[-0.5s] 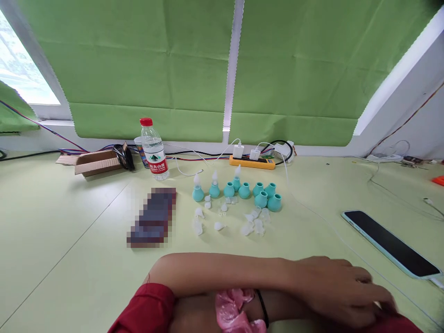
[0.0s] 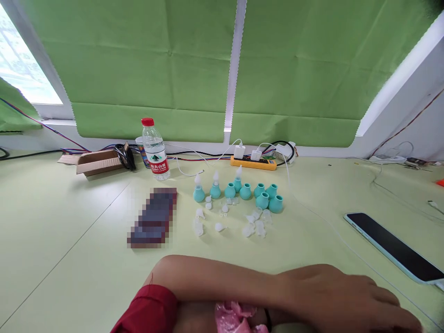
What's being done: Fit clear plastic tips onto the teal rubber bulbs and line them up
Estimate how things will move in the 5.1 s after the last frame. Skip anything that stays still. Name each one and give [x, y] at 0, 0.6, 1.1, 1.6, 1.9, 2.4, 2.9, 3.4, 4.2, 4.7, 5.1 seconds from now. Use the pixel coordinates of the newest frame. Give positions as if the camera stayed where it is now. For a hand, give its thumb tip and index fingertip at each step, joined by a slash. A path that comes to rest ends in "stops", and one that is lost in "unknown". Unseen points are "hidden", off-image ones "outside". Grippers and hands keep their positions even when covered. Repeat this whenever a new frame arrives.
clear plastic connector tube: hidden hidden hidden [241, 219] [243, 218] [236, 224] [230, 227] [228, 227] [228, 226] stops
left hand: outside [219, 240]/[231, 228] [210, 229]/[222, 220] [221, 226]/[223, 225] [223, 227]/[227, 225] [222, 223]/[221, 221] [224, 226]/[227, 227] [224, 225]/[227, 223] [224, 225]/[229, 223] [225, 226]/[233, 225] [227, 226]/[230, 220]

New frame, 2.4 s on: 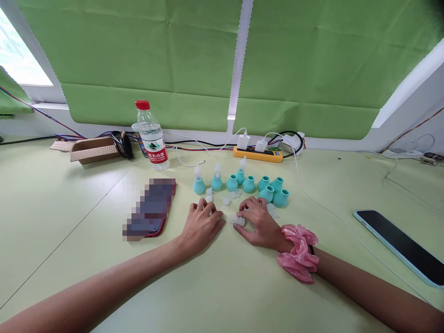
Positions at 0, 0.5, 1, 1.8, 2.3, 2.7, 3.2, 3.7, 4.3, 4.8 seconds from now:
clear plastic connector tube: [239, 221] [232, 224] [230, 225] [230, 223] [231, 223] [233, 222] [232, 225] [228, 224] [226, 221] [221, 216]
left hand: [223, 219]/[222, 217] [226, 223]/[228, 224] [225, 222]/[229, 220] [226, 222]/[231, 220] [227, 224]/[235, 222] [228, 224]/[232, 217] [231, 231]/[232, 223] [231, 232]/[231, 221] [229, 229]/[229, 219] [226, 220]/[226, 209]
right hand: [236, 225]/[238, 219] [237, 230]/[227, 220] [234, 230]/[232, 226] [238, 227]/[234, 229] [238, 227]/[234, 228] [243, 227]/[237, 230] [242, 232]/[236, 234] [242, 235]/[235, 234] [248, 208]/[248, 201] [260, 194]/[268, 193]

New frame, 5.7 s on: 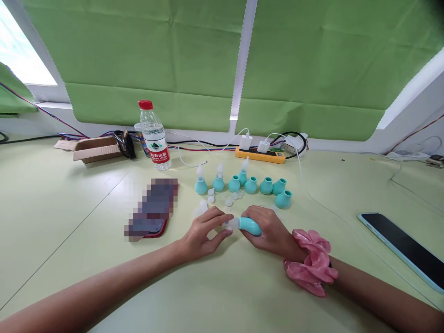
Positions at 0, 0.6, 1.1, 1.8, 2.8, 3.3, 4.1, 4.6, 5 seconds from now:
teal rubber bulb: [250, 227] [253, 234] [247, 234] [251, 238] [252, 238] [249, 236] [185, 190] stops
clear plastic connector tube: [234, 224] [239, 236] [229, 229] [239, 226] [235, 225] [237, 221] [182, 178] stops
translucent pointed nozzle tip: [202, 207] [202, 207] [210, 206] [221, 205] [225, 217] [227, 212] [180, 170] stops
left hand: [229, 232]/[237, 218] [231, 246]/[247, 240] [215, 225]/[227, 211] [222, 212]/[225, 203] [230, 220]/[234, 215] [233, 215]/[236, 210] [186, 174]/[186, 165] [209, 208]/[206, 200] [207, 218]/[220, 214]
right hand: [242, 226]/[243, 225] [244, 253]/[248, 247] [234, 242]/[234, 243] [237, 232]/[233, 236] [238, 229]/[238, 239] [236, 229]/[231, 225] [240, 229]/[234, 219] [241, 219]/[242, 200] [239, 222]/[231, 214]

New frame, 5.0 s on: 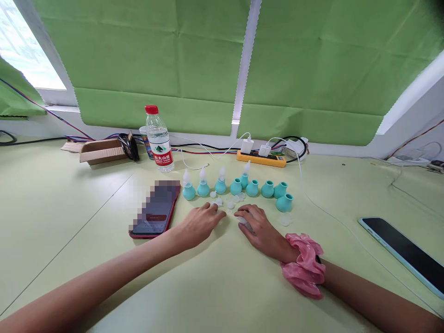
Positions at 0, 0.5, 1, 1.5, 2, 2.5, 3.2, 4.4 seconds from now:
clear plastic connector tube: hidden [244, 221] [245, 219] [243, 217] [244, 216] [230, 258] [239, 232] [241, 228]
small clear plastic insert: hidden hidden hidden [219, 209] [228, 217] [230, 220] [234, 231] [239, 225]
left hand: [210, 220]/[223, 216] [224, 222]/[225, 214] [221, 232]/[226, 210] [214, 215]/[222, 210] [230, 219]/[227, 209] [234, 224]/[229, 216] [235, 233]/[237, 231] [221, 234]/[240, 228]
right hand: [242, 224]/[234, 217] [244, 232]/[235, 215] [243, 220]/[240, 216] [243, 221]/[241, 216] [244, 219]/[240, 209] [234, 260]/[227, 254] [236, 239]/[238, 219] [238, 236]/[243, 216]

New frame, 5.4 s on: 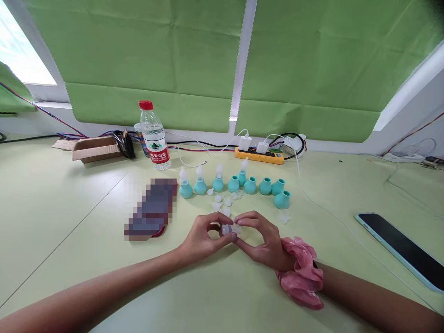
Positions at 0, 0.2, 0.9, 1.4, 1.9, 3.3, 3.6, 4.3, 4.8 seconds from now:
teal rubber bulb: [233, 184] [233, 184] [233, 184] [233, 184] [233, 184] [232, 186] [237, 199] [232, 231] [241, 231]
clear plastic connector tube: [231, 229] [230, 229] [230, 232] [226, 229] [227, 226] [225, 232] [216, 215] [220, 222] [221, 220]
right hand: [236, 238]/[237, 226] [235, 238]/[234, 228] [234, 238]/[231, 231] [229, 233]/[222, 225] [231, 233]/[226, 229] [232, 188]/[228, 182] [240, 203]/[238, 201] [227, 239]/[221, 225] [231, 236]/[229, 228]

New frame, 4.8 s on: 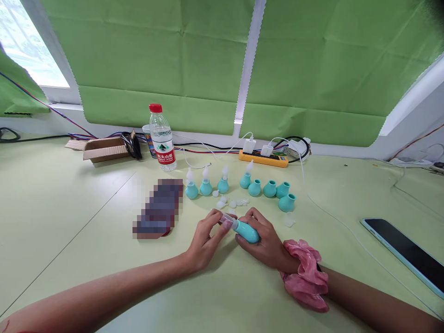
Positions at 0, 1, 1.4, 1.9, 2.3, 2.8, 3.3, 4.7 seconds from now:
teal rubber bulb: [247, 232] [253, 231] [255, 233] [254, 240] [254, 236] [216, 224] [220, 223] [228, 229]
clear plastic connector tube: [229, 220] [236, 226] [237, 232] [237, 237] [236, 220] [222, 204] [230, 219] [235, 226]
translucent pointed nozzle tip: [233, 203] [233, 203] [233, 203] [233, 203] [233, 203] [233, 203] [237, 203] [245, 223]
left hand: [231, 222]/[235, 228] [233, 221]/[234, 226] [240, 236]/[237, 234] [243, 242]/[243, 241] [242, 230]/[242, 215] [227, 201]/[230, 207] [239, 226]/[236, 221] [243, 231]/[231, 234]
right hand: [239, 236]/[237, 228] [248, 231]/[243, 228] [247, 240]/[246, 238] [250, 256]/[244, 245] [242, 227]/[238, 231] [240, 216]/[233, 199] [239, 217]/[234, 199] [246, 230]/[245, 223]

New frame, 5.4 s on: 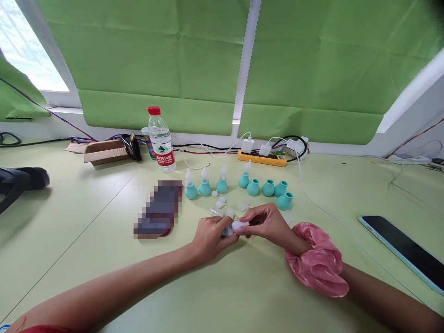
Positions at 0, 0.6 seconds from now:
teal rubber bulb: [225, 231] [234, 203]
clear plastic connector tube: [231, 228] [247, 186]
translucent pointed nozzle tip: [239, 226] [253, 178]
left hand: [237, 230]/[229, 235] [219, 213]/[219, 200]
right hand: [238, 234]/[239, 227] [248, 182]/[249, 178]

